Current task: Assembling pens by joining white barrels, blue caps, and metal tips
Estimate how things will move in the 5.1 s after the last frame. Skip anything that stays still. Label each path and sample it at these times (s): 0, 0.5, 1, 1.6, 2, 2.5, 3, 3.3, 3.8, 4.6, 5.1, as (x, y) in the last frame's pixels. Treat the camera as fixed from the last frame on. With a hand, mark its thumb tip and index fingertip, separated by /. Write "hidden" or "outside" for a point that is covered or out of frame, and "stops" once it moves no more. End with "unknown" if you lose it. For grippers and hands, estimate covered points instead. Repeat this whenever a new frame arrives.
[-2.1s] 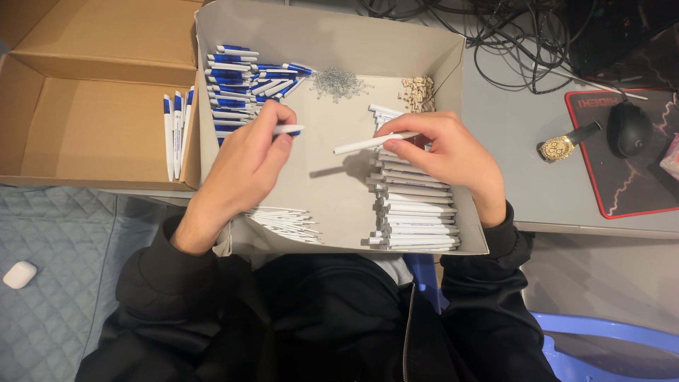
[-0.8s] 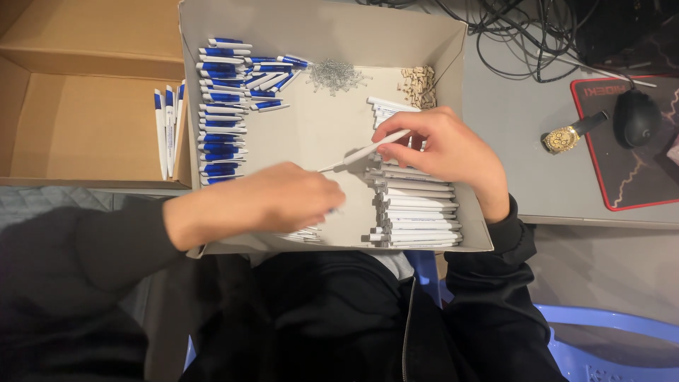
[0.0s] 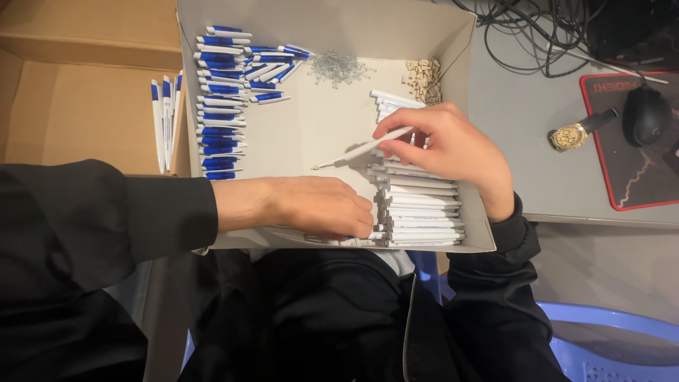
white pen barrel: (378, 143) (379, 143) (378, 143) (378, 141) (381, 140) (386, 122) (383, 121) (384, 121) (393, 112) (435, 112) (429, 124)
blue pen cap with white clip: hidden hidden (340, 236) (346, 237) (332, 206) (316, 170) (316, 137) (325, 124) (323, 122) (339, 115) (354, 136)
thin white ink refill: (332, 163) (333, 163) (333, 162) (333, 160) (340, 159) (338, 144) (333, 133) (335, 132) (347, 123) (374, 105) (386, 126)
left hand: (351, 241)/(350, 231) (343, 237)/(349, 228) (336, 240)/(352, 239) (343, 244)/(347, 235) (343, 215)/(343, 217) (301, 175)/(307, 170) (305, 153)/(307, 143) (310, 143)/(314, 136) (309, 139)/(313, 133) (361, 143)/(328, 131) (366, 157)/(350, 153)
right hand: (386, 142)/(378, 138) (386, 143)/(379, 140) (387, 142)/(379, 138) (385, 140)/(378, 137) (391, 140)/(381, 135) (395, 129)/(385, 120) (399, 129)/(388, 120) (399, 128)/(388, 120) (404, 120)/(398, 109) (426, 81)/(425, 85) (395, 124)/(380, 126)

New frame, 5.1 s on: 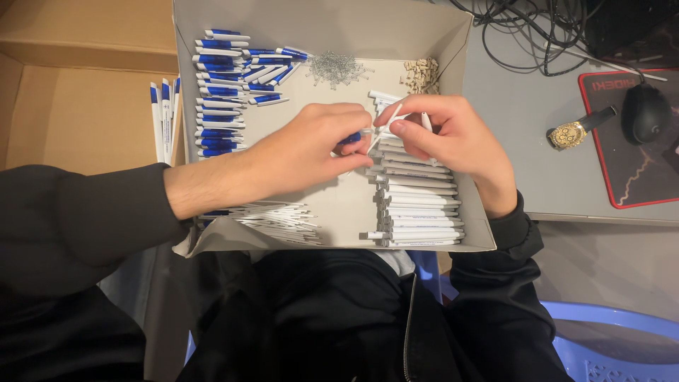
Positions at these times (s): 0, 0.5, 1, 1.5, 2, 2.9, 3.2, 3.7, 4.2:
white pen barrel: (426, 124) (428, 126) (424, 133) (422, 134) (420, 135) (430, 129) (434, 126) (438, 133) (431, 134)
blue pen cap with white clip: (352, 137) (341, 115) (342, 113) (339, 112) (357, 131) (361, 122) (352, 118) (352, 125) (326, 112)
thin white ink refill: (384, 127) (411, 147) (384, 131) (380, 132) (377, 138) (393, 132) (394, 127) (394, 134) (368, 126)
left hand: (365, 158)/(348, 154) (355, 125)/(335, 130) (352, 118)/(332, 126) (351, 116)/(329, 125) (366, 134)/(344, 141) (388, 163)/(360, 142) (376, 152)/(351, 138) (364, 150)/(342, 151) (344, 142)/(317, 139)
right hand: (393, 125)/(378, 127) (401, 132)/(396, 141) (395, 138)/(388, 148) (393, 141)/(384, 151) (385, 145)/(376, 151) (393, 132)/(389, 138) (392, 131)/(382, 131) (392, 138)/(381, 137) (415, 102)/(377, 93)

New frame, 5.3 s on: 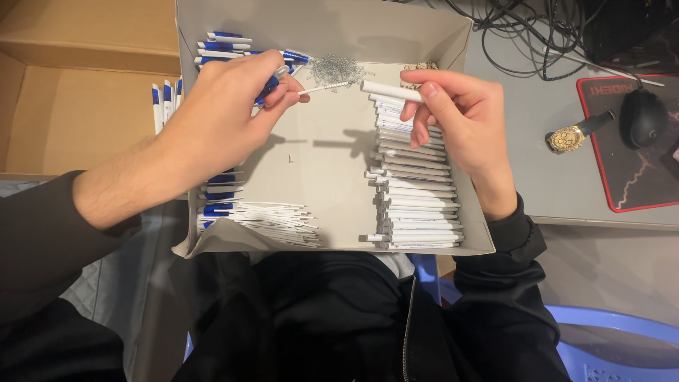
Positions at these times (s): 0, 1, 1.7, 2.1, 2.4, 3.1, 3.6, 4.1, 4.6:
white pen barrel: (397, 92) (383, 126) (382, 125) (380, 136) (379, 135) (377, 138) (371, 136) stops
blue pen cap with white clip: (269, 85) (305, 79) (303, 155) (305, 157) (310, 164) (313, 89) (330, 111) hidden hidden
small beige pen tip piece: (291, 158) (291, 158) hidden hidden hidden (350, 111) (351, 109) hidden hidden
left hand: (291, 92)/(259, 106) (353, 89)/(308, 95) (279, 158)/(292, 150) (272, 148)/(290, 157) (284, 155)/(294, 163) (334, 114)/(306, 113) (334, 104)/(325, 106) (335, 99)/(322, 131) (335, 111)/(320, 136)
right hand: (424, 87)/(404, 79) (383, 140)/(375, 141) (386, 143)/(372, 82) (384, 146)/(374, 104) (386, 146)/(371, 97) (383, 150)/(367, 84) (383, 152)/(362, 104) (384, 153)/(361, 104) (381, 152)/(361, 131)

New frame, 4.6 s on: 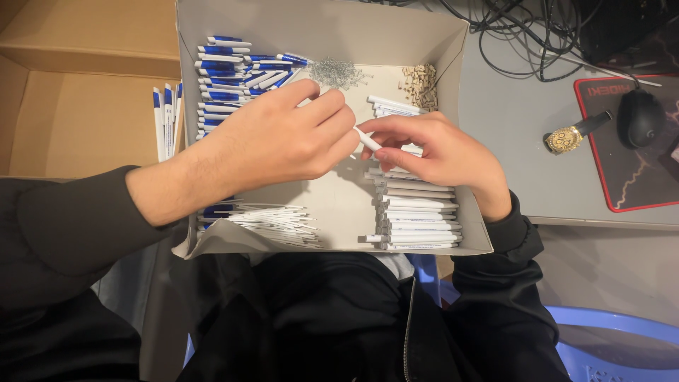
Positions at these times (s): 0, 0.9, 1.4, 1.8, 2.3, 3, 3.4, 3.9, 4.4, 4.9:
blue pen cap with white clip: hidden (325, 119) (316, 96) (307, 87) (307, 86) (325, 124) (324, 123) (321, 130) (319, 130) (325, 140)
small beige pen tip piece: hidden (342, 124) (350, 122) (356, 117) (355, 115) (341, 124) (340, 126) (338, 130) (337, 130) hidden
left hand: (332, 113)/(317, 138) (329, 111)/(307, 118) (341, 115)/(329, 118) (348, 117)/(305, 105) (340, 113)/(307, 105) (332, 132)/(340, 112) (331, 133)/(342, 99) (331, 139)/(336, 116) (328, 138)/(336, 113) (335, 150)/(345, 125)

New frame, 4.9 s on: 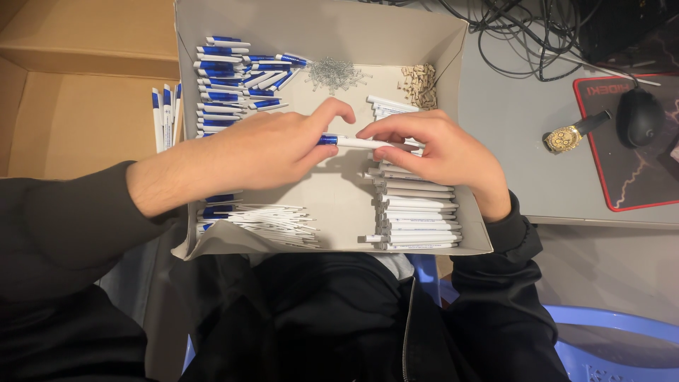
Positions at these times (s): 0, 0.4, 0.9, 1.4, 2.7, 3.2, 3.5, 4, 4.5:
white pen barrel: (375, 144) (378, 141) (360, 156) (351, 171) (350, 165) (352, 168) stops
blue pen cap with white clip: (326, 140) (336, 140) (298, 157) (293, 175) stops
left hand: (336, 150)/(346, 125) (351, 152)/(355, 134) (315, 166)/(319, 152) (313, 191)/(321, 166) (313, 179)/(326, 159) (312, 172)/(325, 172) (313, 174)/(322, 175) (320, 189)/(326, 168) (313, 179)/(321, 169)
right hand: (378, 152)/(361, 139) (380, 150)/(368, 131) (400, 161)/(390, 150) (391, 167)/(381, 167) (389, 171)/(380, 161) (391, 171)/(383, 162) (393, 171)/(382, 167) (392, 167)/(386, 177) (392, 174)/(385, 167)

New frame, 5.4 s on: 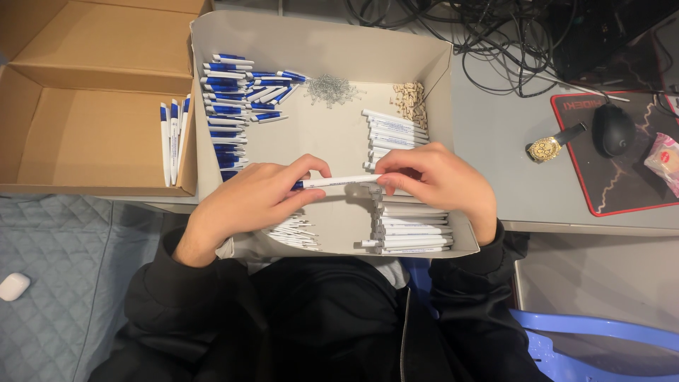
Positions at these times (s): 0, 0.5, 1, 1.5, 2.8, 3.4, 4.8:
left hand: (319, 195)/(324, 178) (321, 197)/(326, 178) (318, 182)/(320, 186) (322, 195)/(322, 186) (322, 201)/(325, 187) (320, 188)/(323, 185) (319, 185)/(321, 191)
right hand: (383, 178)/(377, 181) (380, 176)/(376, 186) (381, 172)/(382, 191) (378, 175)/(377, 191) (378, 178)/(383, 197) (379, 184)/(377, 186) (379, 186)/(372, 190)

